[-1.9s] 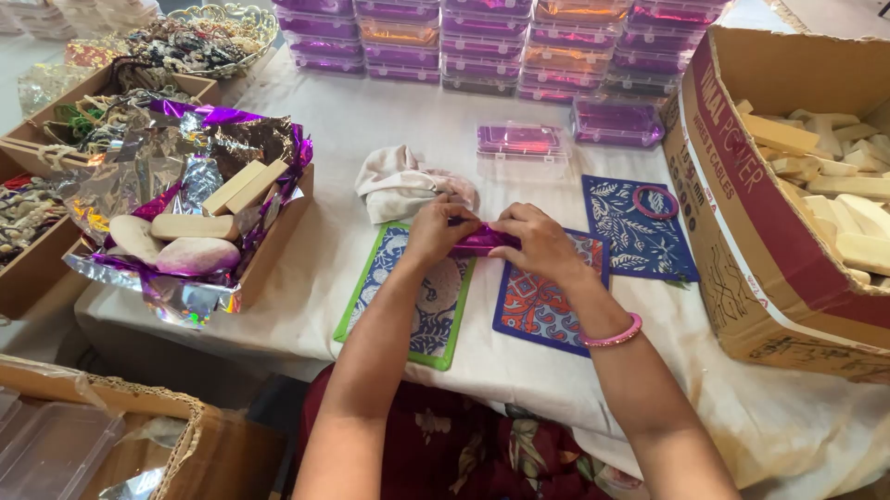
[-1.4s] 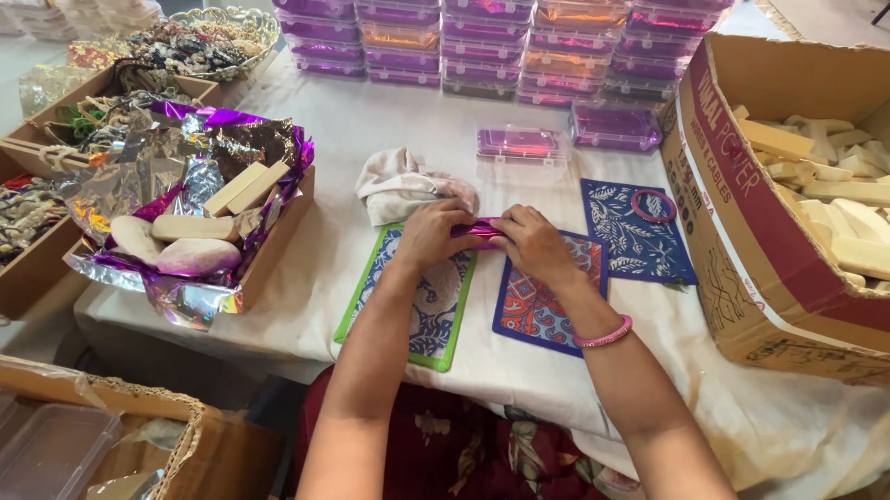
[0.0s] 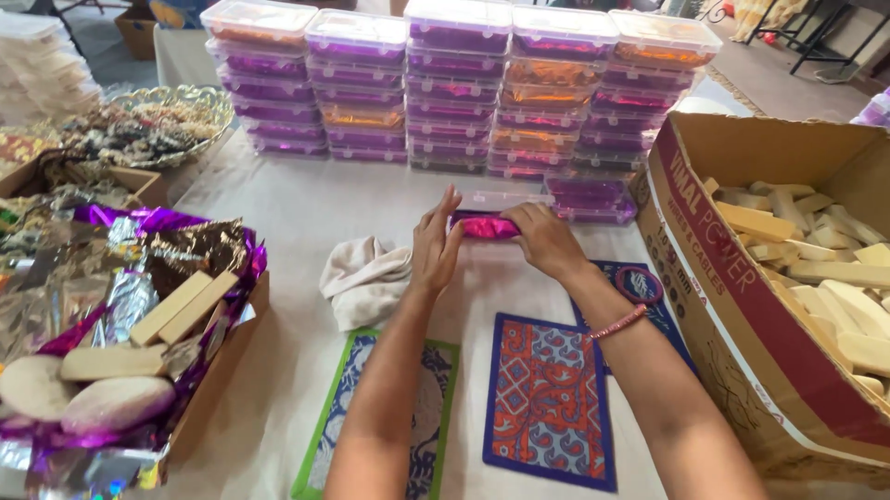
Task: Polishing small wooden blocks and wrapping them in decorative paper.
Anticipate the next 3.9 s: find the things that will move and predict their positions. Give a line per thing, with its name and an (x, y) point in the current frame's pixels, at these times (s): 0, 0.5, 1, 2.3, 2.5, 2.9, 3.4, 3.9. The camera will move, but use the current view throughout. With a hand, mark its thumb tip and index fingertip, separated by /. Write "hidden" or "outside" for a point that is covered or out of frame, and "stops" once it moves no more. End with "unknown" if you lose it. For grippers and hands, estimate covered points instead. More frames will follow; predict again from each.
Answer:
left hand: (460, 224)/(448, 186) (468, 235)/(463, 214) (471, 238)/(465, 222) (466, 237)/(464, 229) (464, 236)/(461, 229) (464, 236)/(459, 228) (465, 230)/(458, 214) (466, 236)/(463, 219)
right hand: (516, 239)/(504, 213) (503, 232)/(493, 222) (501, 230)/(495, 221) (515, 234)/(530, 223) (514, 232)/(529, 222) (518, 235)/(529, 220) (515, 226)/(526, 224) (503, 223)/(521, 219)

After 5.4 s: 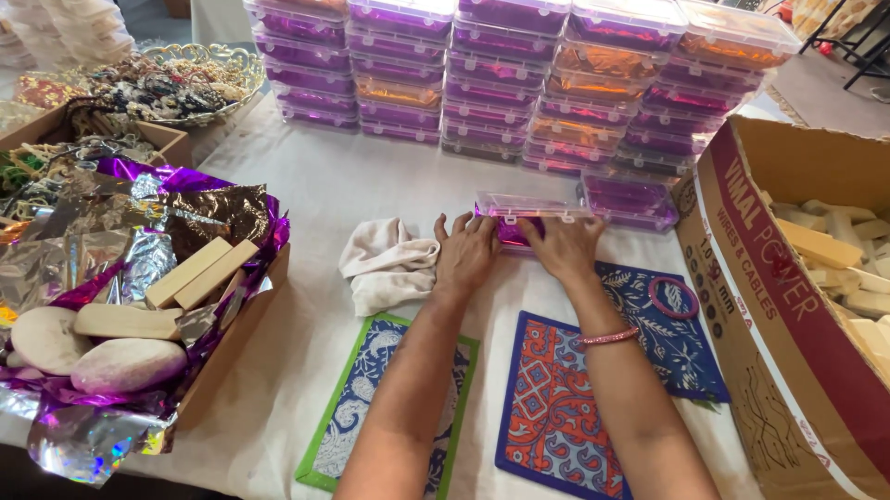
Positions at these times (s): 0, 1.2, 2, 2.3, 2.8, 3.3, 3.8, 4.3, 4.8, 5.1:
clear plastic hinged box: (530, 224) (530, 228) (521, 228) (521, 228) (529, 224) (628, 186) (634, 184) (665, 183) stops
left hand: (494, 237)/(493, 220) (497, 235)/(495, 220) (485, 232)/(475, 217) (510, 253)/(503, 229) (506, 257)/(509, 223) (503, 253)/(501, 214) (503, 258)/(500, 261) (495, 260)/(476, 233) (517, 293)/(499, 263) (535, 292)/(519, 260)
right hand: (520, 221)/(539, 208) (520, 221)/(552, 207) (558, 222)/(560, 226) (534, 252)/(549, 241) (531, 250)/(527, 233) (635, 209)/(633, 195) (655, 194)/(665, 148) (870, 284)/outside (878, 283)/(872, 283) outside

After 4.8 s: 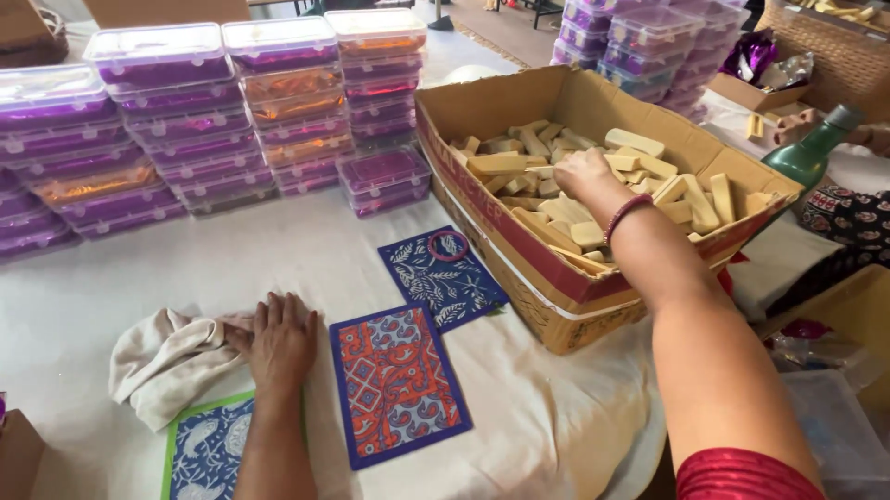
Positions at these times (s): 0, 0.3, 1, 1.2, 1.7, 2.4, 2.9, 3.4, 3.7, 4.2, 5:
white polishing cloth: (170, 361) (170, 361) (170, 361) (170, 361) (170, 361) (170, 361) (224, 300) (307, 304) (317, 287) (312, 288) (273, 317)
small wooden block: (496, 164) (496, 164) (496, 164) (525, 168) (527, 171) (329, 324) (231, 304) (257, 319) (289, 353) (298, 352) hidden
small wooden block: hidden hidden hidden hidden hidden (308, 369) (284, 413) stops
left hand: (314, 314)/(287, 294) (327, 307)/(303, 283) (332, 304)/(308, 281) (330, 304)/(306, 281) (330, 303)/(306, 281) (378, 324)/(350, 260) (247, 304)/(193, 290) (247, 291)/(274, 267) (289, 306)/(305, 284) (297, 308)/(306, 293) (282, 305)/(292, 286)
right hand: (571, 181)/(570, 181) (576, 167)/(574, 151) (544, 162)/(510, 148) (554, 180)/(547, 163) (546, 187)/(545, 176) (379, 305)/(369, 279) (296, 344)/(291, 299) (303, 307)/(295, 288) (310, 298)/(312, 268) (300, 290)/(308, 284) (257, 354)/(250, 316)

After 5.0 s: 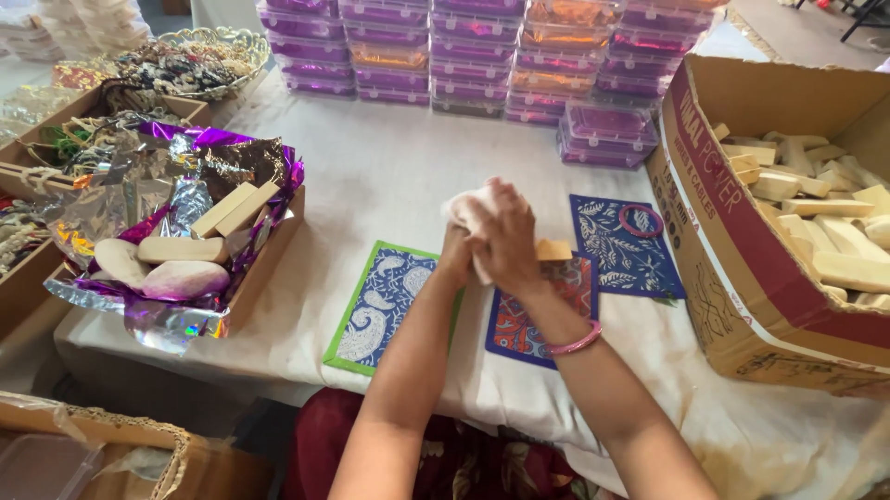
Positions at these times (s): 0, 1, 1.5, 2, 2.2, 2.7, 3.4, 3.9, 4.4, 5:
white polishing cloth: (473, 215) (532, 210) (542, 210) (537, 217) (495, 207) (510, 215) (576, 215) (481, 201) (469, 199) (507, 204)
small wooden block: hidden (507, 237) (503, 230) (506, 242) (482, 232) (481, 216) (455, 246) stops
small wooden block: (552, 250) (552, 250) (552, 250) (552, 250) (552, 250) (552, 250) (532, 243) hidden hidden (482, 238)
left hand: (482, 208)/(491, 197) (508, 212)/(515, 210) (511, 217)/(513, 197) (514, 227)/(521, 217) (478, 211)/(488, 198) (483, 208)/(492, 198) (529, 255)/(526, 222) (485, 205)/(484, 186) (463, 192)/(491, 188) (471, 197)/(502, 191)
right hand: (468, 232)/(476, 198) (548, 195)/(550, 182) (563, 189)/(554, 187) (556, 195)/(544, 197) (496, 220)/(496, 193) (518, 209)/(513, 193) (625, 202)/(610, 192) (467, 233)/(483, 187) (462, 231)/(469, 194) (483, 220)/(490, 198)

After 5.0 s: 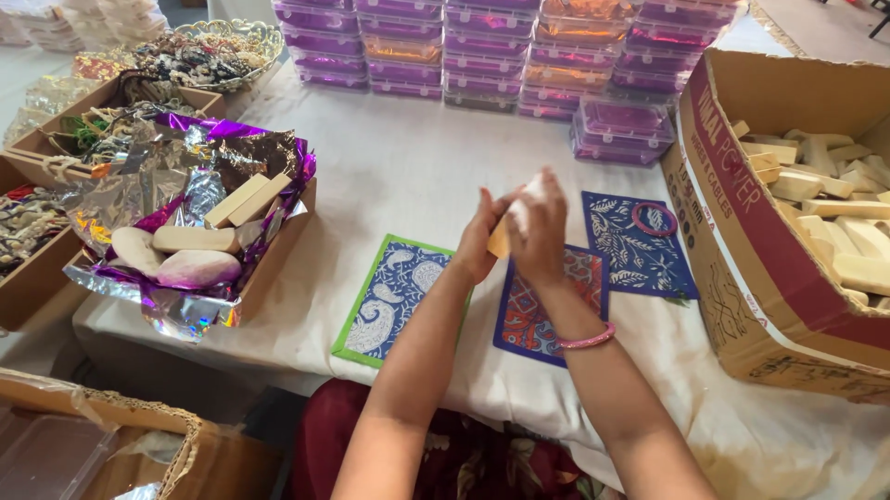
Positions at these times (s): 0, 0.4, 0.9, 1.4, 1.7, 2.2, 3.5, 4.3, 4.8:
white polishing cloth: (527, 201) (495, 205) (504, 205) (523, 203) (546, 200) (537, 195) (525, 201) (505, 183) (516, 185)
small wooden block: (473, 243) (473, 243) (473, 243) (473, 243) (473, 243) (473, 243) (494, 225) (488, 231) (496, 232)
small wooden block: (501, 236) (509, 191) (502, 202) (495, 213) (520, 231) (508, 251) (494, 267) stops
left hand: (490, 194)/(522, 189) (469, 188)/(503, 180) (498, 200)/(508, 185) (491, 197)/(508, 189) (525, 215)/(530, 199) (521, 216)/(534, 218) (503, 224)/(493, 206) (489, 198)/(498, 192) (495, 201)/(506, 195)
right hand: (501, 218)/(509, 195) (479, 238)/(484, 206) (499, 228)/(500, 200) (528, 220)/(530, 192) (549, 202)/(546, 185) (515, 217)/(524, 187) (519, 214)/(519, 190) (494, 227)/(499, 189) (509, 214)/(504, 198)

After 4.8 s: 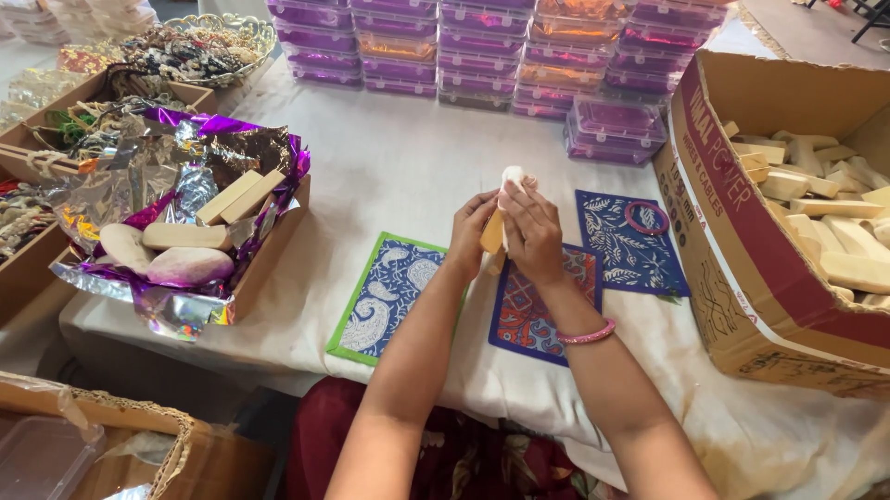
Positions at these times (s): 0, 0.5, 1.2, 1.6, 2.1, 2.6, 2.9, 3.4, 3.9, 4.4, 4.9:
white polishing cloth: (513, 182) (508, 188) (511, 189) (517, 188) (511, 199) (507, 204) (536, 226) (539, 228) (520, 236) (516, 236) (500, 245)
small wooden block: (494, 229) (486, 226) (485, 225) (492, 235) (491, 242) (504, 230) (511, 223) (516, 231) (505, 236) (501, 236) (479, 221)
left hand: (492, 199)/(502, 193) (477, 193)/(492, 185) (480, 194)/(491, 186) (485, 195)/(506, 196) (490, 196)/(509, 202) (501, 203)/(515, 191) (518, 215)/(526, 203) (523, 216)/(526, 202) (513, 213)/(523, 218) (511, 214)/(512, 213) (472, 205)/(467, 196)
right hand: (506, 212)/(501, 195) (502, 218)/(497, 196) (498, 223)/(490, 206) (500, 220)/(496, 195) (486, 220)/(496, 190) (481, 229)/(488, 203) (560, 198)/(554, 192) (552, 196)/(545, 192) (540, 200)/(531, 189) (516, 207)/(514, 193) (481, 233)/(502, 205)

